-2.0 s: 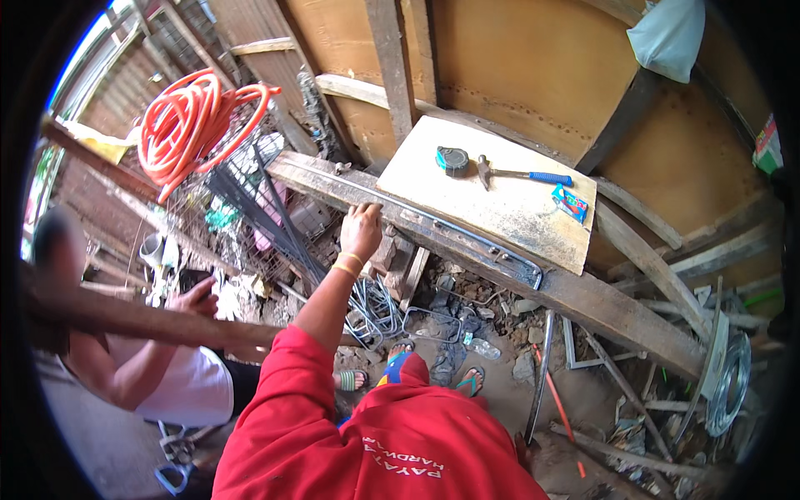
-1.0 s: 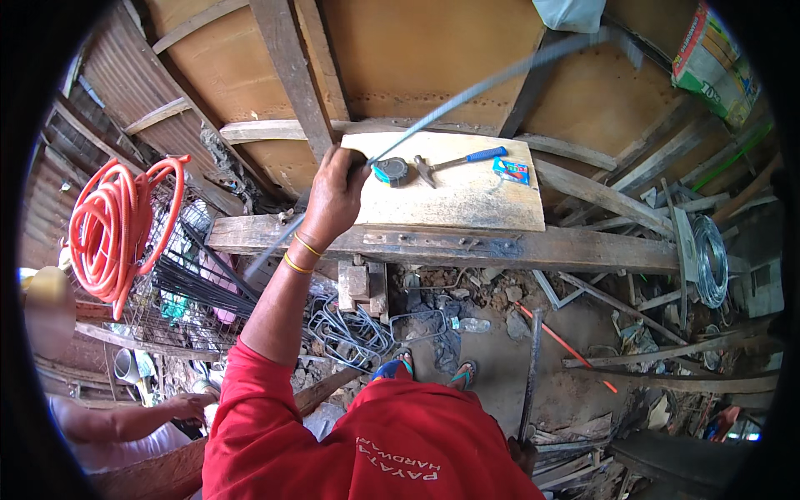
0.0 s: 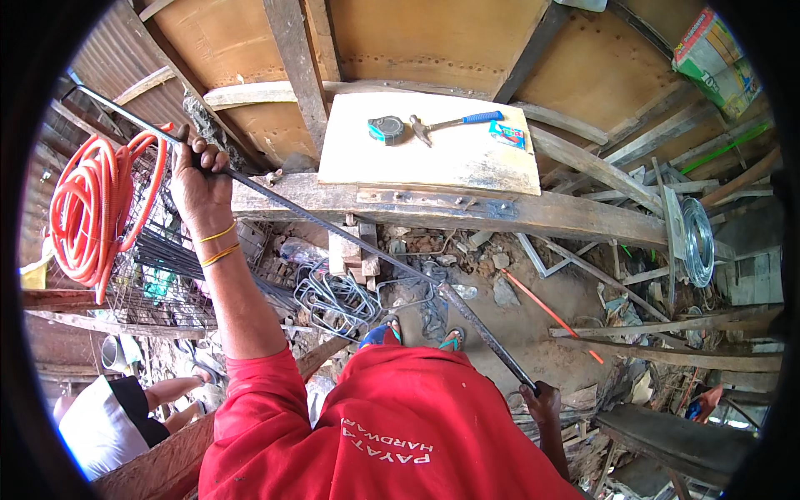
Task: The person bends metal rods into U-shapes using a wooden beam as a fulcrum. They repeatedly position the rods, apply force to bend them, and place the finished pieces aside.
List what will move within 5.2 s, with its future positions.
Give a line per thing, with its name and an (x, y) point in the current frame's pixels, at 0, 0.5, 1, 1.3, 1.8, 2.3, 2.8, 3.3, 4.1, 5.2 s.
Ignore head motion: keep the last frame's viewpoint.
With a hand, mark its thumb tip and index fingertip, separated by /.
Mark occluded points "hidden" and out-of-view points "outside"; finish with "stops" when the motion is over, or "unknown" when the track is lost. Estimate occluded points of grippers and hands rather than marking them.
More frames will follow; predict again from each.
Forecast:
steel rebar rod: (256, 187) (289, 176) (384, 238) (390, 200) (415, 194) (420, 199) (415, 200) (413, 199) (434, 174) (453, 194)
metal bending pipe: (489, 337) (474, 297) (516, 292) (555, 229) (566, 200) (557, 218) (545, 216) (542, 216) (535, 260) (532, 259)
left hand: (175, 143)/(186, 123) (281, 176)/(293, 173) (332, 233)/(336, 220) (367, 208)/(358, 200) (374, 199)/(368, 198) (367, 207)/(366, 201) (366, 206)/(365, 200) (367, 204)/(364, 199) (366, 187)/(368, 180) (557, 292)/(562, 297)
right hand: (519, 388)/(535, 399) (527, 350)/(541, 355) (579, 327)/(586, 329) (602, 248)/(615, 244) (614, 216)/(623, 209) (599, 226)/(606, 221) (591, 225)/(599, 219) (590, 224)/(600, 218) (555, 314)/(566, 322) (568, 322)/(570, 325)

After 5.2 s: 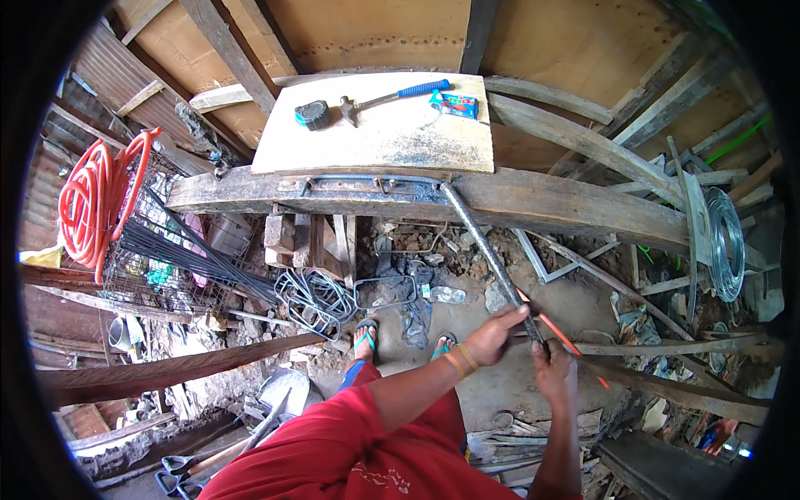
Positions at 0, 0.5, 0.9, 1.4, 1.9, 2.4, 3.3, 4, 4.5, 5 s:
steel rebar rod: (379, 177) (380, 174) (372, 184) (382, 179) (382, 179) (382, 179) (382, 179) (328, 180) (416, 180) (443, 66)
metal bending pipe: (492, 259) (496, 264) (425, 285) (428, 304) (418, 393) (420, 369) (456, 290) (327, 313) hidden hidden
left hand: (523, 305)/(533, 312) (535, 310)/(530, 324) (421, 338)/(407, 345) (372, 324)/(381, 330) (364, 353)/(381, 335) (404, 350)/(411, 328) (461, 318)/(455, 325) (387, 301)/(389, 276) (492, 163)/(481, 123) outside
right hand: (537, 347)/(543, 350) (530, 359)/(526, 371) (393, 374)/(387, 381) (429, 381)/(402, 383) (377, 482)/(380, 490) (379, 469)/(390, 473) (438, 402)/(451, 398) outside/(503, 312) unknown

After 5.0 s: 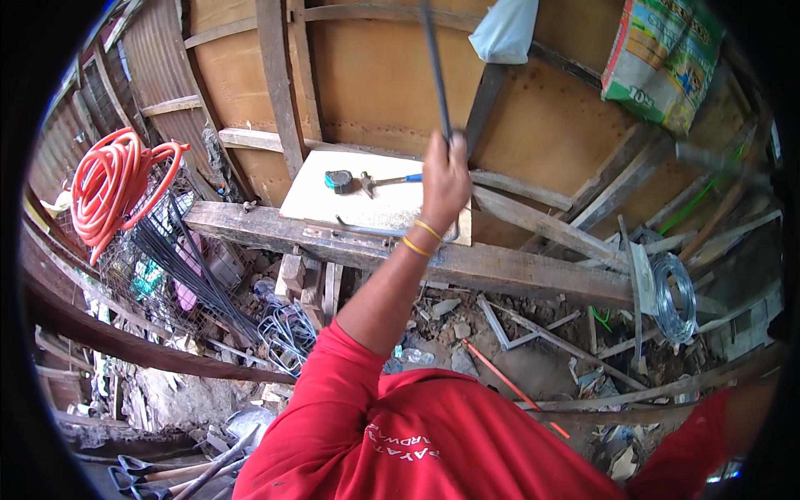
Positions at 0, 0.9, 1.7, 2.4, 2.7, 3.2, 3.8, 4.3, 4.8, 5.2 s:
steel rebar rod: (444, 162) (361, 146) (320, 191) (328, 195) (326, 196) (314, 179) (308, 179) (303, 198) (300, 186) (295, 222)
metal bending pipe: (719, 160) (659, 303) (598, 226) (510, 182) (503, 183) (506, 180) (494, 179) (487, 175) (538, 170) (553, 221)
left hand: (458, 133)/(460, 134) (433, 110)/(429, 137) (327, 132)/(333, 154) (331, 128)/(335, 149) (330, 129)/(334, 151) (325, 116)/(335, 133) (319, 52)/(326, 74) (286, 81)/(312, 101) (271, 82)/(299, 104) (224, 182)/(269, 183)

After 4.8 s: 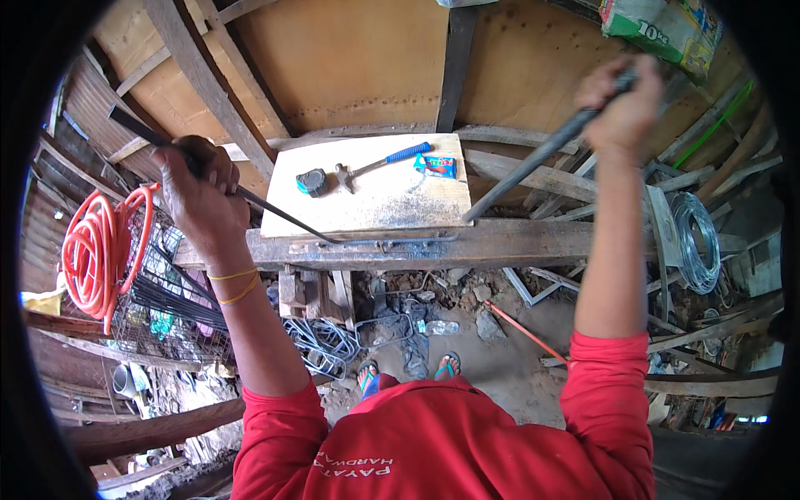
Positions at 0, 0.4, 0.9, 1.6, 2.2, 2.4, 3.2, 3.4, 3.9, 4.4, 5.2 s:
steel rebar rod: (269, 207) (257, 275) (277, 186) (413, 145) (356, 258) (351, 271) (348, 226) (352, 278) (368, 304) (372, 283) (374, 285)
metal bending pipe: (544, 151) (570, 220) (576, 272) (542, 336) (560, 338) (559, 343) (495, 297) (503, 286) (490, 262) (518, 235) (510, 250)
left hand: (157, 158)/(201, 164) (153, 322)/(199, 290) (277, 187)/(279, 171) (302, 181)/(290, 168) (223, 270)/(220, 254) (205, 274)/(202, 261) (188, 271)/(182, 219) (325, 314)/(336, 278) (358, 354)/(375, 349) (370, 328)/(379, 328) (367, 324)/(374, 333)
right hand: (642, 58)/(613, 70) (661, 175)/(627, 176) (657, 271)/(640, 272) (521, 402)/(529, 411) (547, 404)/(549, 411) (557, 405)/(563, 411) (543, 356)/(556, 355) (553, 350)/(568, 351) (550, 289)/(566, 281) (569, 247)/(582, 235) (569, 258)/(580, 250)

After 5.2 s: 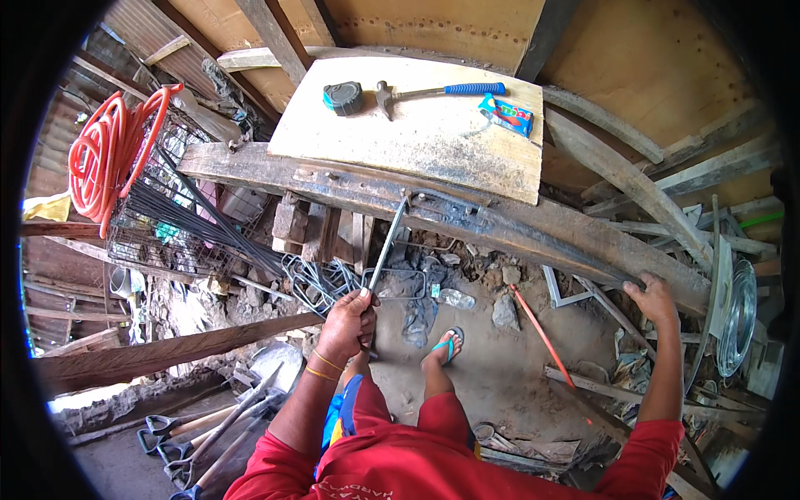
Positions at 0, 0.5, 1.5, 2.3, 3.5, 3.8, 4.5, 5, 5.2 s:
steel rebar rod: (388, 244) (387, 244) (384, 254) (379, 256) (373, 261) (369, 271) (376, 268) (388, 254) (391, 243)
metal bending pipe: (565, 247) (562, 248) (564, 237) (516, 313) (510, 320) (453, 352) (472, 328) (461, 331) (460, 320)
left hand: (365, 291)/(372, 304) (364, 290)/(368, 303) (367, 283)/(374, 299) (379, 283)/(378, 301) (378, 278)/(381, 301) (383, 276)/(386, 300) (394, 432)/(403, 420) (363, 312)/(356, 301) (369, 285)/(367, 308)
right hand: (629, 286)/(642, 280) (625, 287)/(640, 282) (624, 291)/(640, 289) (517, 409)/(523, 416) (498, 408)/(508, 420) (431, 414)/(440, 425) (440, 426)/(441, 437) (424, 433)/(426, 442) (415, 443)/(423, 452)

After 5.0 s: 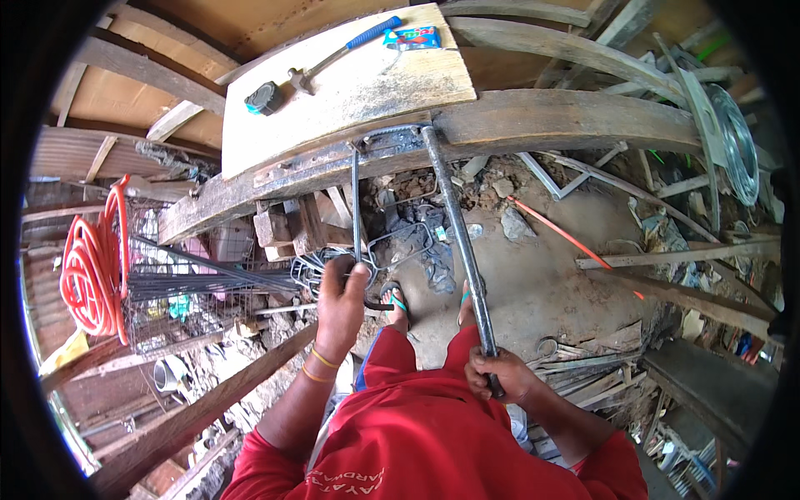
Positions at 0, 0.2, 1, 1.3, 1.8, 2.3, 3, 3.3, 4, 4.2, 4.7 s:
steel rebar rod: (356, 200) (356, 192) (365, 204) (361, 195) (356, 179) (230, 244) (279, 172) stops
metal bending pipe: (462, 244) (458, 234) (424, 255) (437, 240) (460, 227) (416, 222) (528, 111) (528, 123) (527, 127) (525, 127) (524, 120)
left hand: (359, 265)/(352, 260) (357, 239)/(365, 262) (356, 249)/(369, 275) (361, 244)/(371, 270) (365, 219)/(374, 226) (216, 232)/(239, 233) (278, 192)/(281, 198) (278, 196)/(280, 204) (277, 194)/(287, 195) stops
right hand: (474, 360)/(480, 368) (468, 373)/(481, 380) (401, 385)/(419, 388) (422, 364)/(436, 373) (452, 329)/(456, 342) (496, 304)/(514, 300) (612, 117)/(612, 99) (606, 130)/(608, 115) (594, 124)/(605, 116) (593, 123)/(605, 117) (601, 108)/(609, 117)

